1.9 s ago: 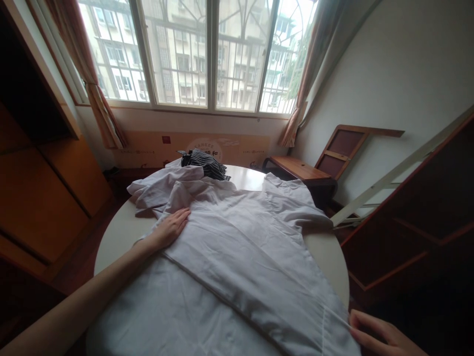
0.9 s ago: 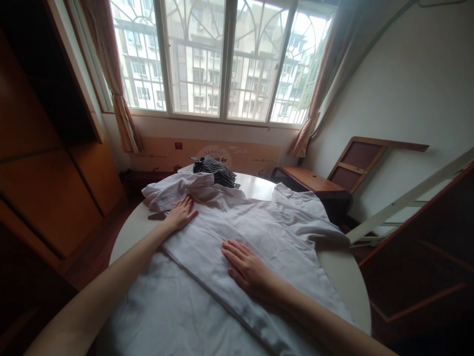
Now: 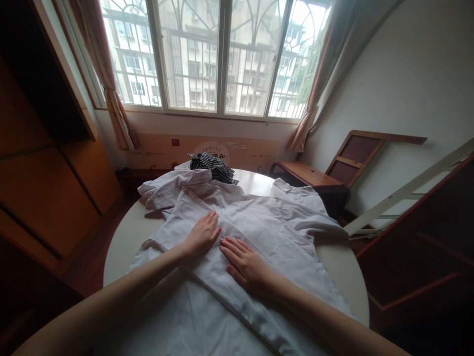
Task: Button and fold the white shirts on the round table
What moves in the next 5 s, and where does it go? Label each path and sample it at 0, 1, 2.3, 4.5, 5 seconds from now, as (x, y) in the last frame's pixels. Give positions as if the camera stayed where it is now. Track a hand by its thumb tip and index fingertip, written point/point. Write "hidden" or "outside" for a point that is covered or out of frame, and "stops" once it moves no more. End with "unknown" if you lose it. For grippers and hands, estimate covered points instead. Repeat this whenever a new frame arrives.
left hand: (219, 227)/(218, 216) (183, 224)/(189, 213) outside/(350, 324) (205, 214)/(205, 205) unknown
right hand: (228, 269)/(219, 248) (229, 270)/(218, 251) (255, 232)/(250, 231) unknown

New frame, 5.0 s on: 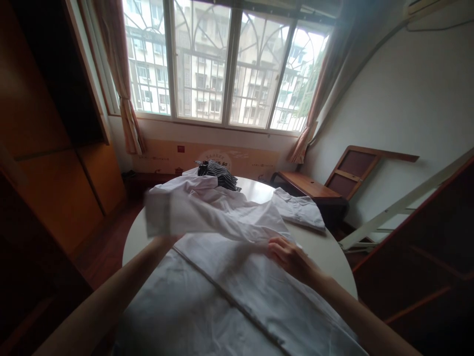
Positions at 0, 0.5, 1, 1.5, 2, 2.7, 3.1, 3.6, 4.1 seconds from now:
right hand: (275, 253)/(267, 253) (280, 242)/(275, 242) (303, 256)/(298, 257) (304, 242)/(300, 242) (295, 233)/(293, 234) (273, 208)/(275, 209) (268, 207)/(262, 207) (279, 206)/(275, 204) (302, 266)/(296, 269)

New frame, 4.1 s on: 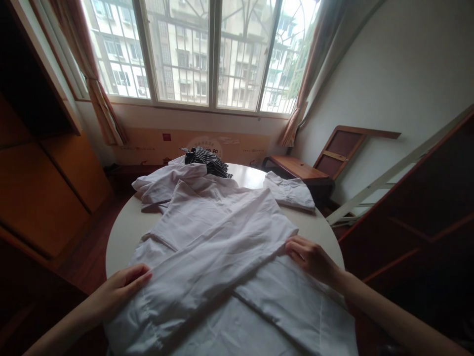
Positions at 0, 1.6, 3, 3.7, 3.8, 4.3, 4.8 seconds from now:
left hand: (153, 275)/(147, 288) (137, 308)/(146, 294) (139, 290)/(127, 299) (178, 291)/(189, 263) (181, 289)/(192, 259) (185, 290)/(194, 262) (215, 293)/(218, 290)
right hand: (294, 246)/(289, 249) (300, 232)/(297, 232) (303, 232)/(303, 233) (282, 218)/(275, 212) (262, 224)/(255, 214) (260, 219)/(259, 208) (260, 220)/(259, 209)

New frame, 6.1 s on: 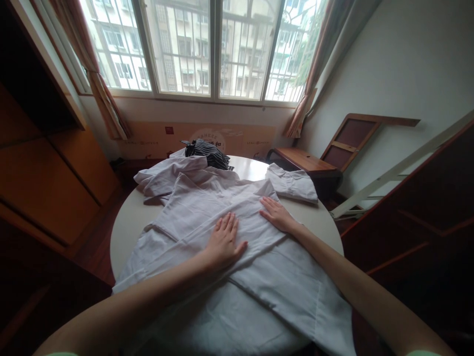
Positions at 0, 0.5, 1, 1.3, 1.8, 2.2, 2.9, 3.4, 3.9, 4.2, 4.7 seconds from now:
left hand: (247, 243)/(239, 220) (229, 260)/(219, 227) (229, 260)/(218, 227) unknown
right hand: (260, 211)/(259, 201) (257, 210)/(257, 200) (223, 242)/(217, 222) (261, 214)/(259, 203) (268, 211)/(266, 201) unknown

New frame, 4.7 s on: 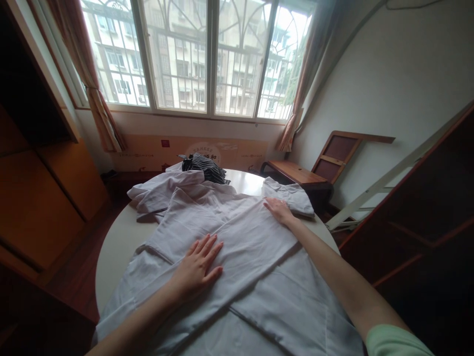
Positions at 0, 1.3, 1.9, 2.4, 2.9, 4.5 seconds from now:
white long-sleeved shirt: (222, 272) (219, 254) (225, 270) (230, 278) (228, 278) (213, 277)
folded white shirt: (289, 196) (265, 178) stops
left hand: (220, 268)/(223, 243) (219, 268)/(224, 242) (162, 251)/(155, 236) (141, 307)/(128, 312) (146, 258)/(139, 257) (80, 279)/(74, 285)
right hand: (264, 204)/(264, 200) (259, 180)/(258, 186) (264, 197)/(269, 200) (264, 199)/(263, 200) (311, 192)/(310, 193) (246, 181)/(247, 182)

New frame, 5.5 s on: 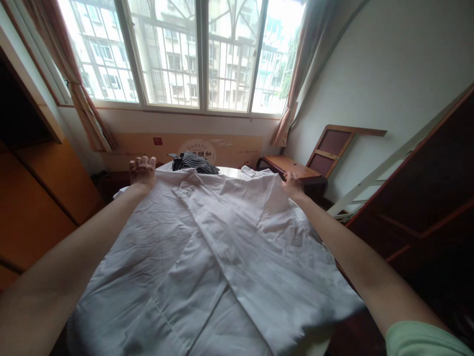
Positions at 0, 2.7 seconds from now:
white long-sleeved shirt: (215, 257) (205, 237)
left hand: (156, 165)/(153, 162) (71, 245)/(81, 245)
right hand: (283, 181)/(283, 176) (313, 241)/(313, 241)

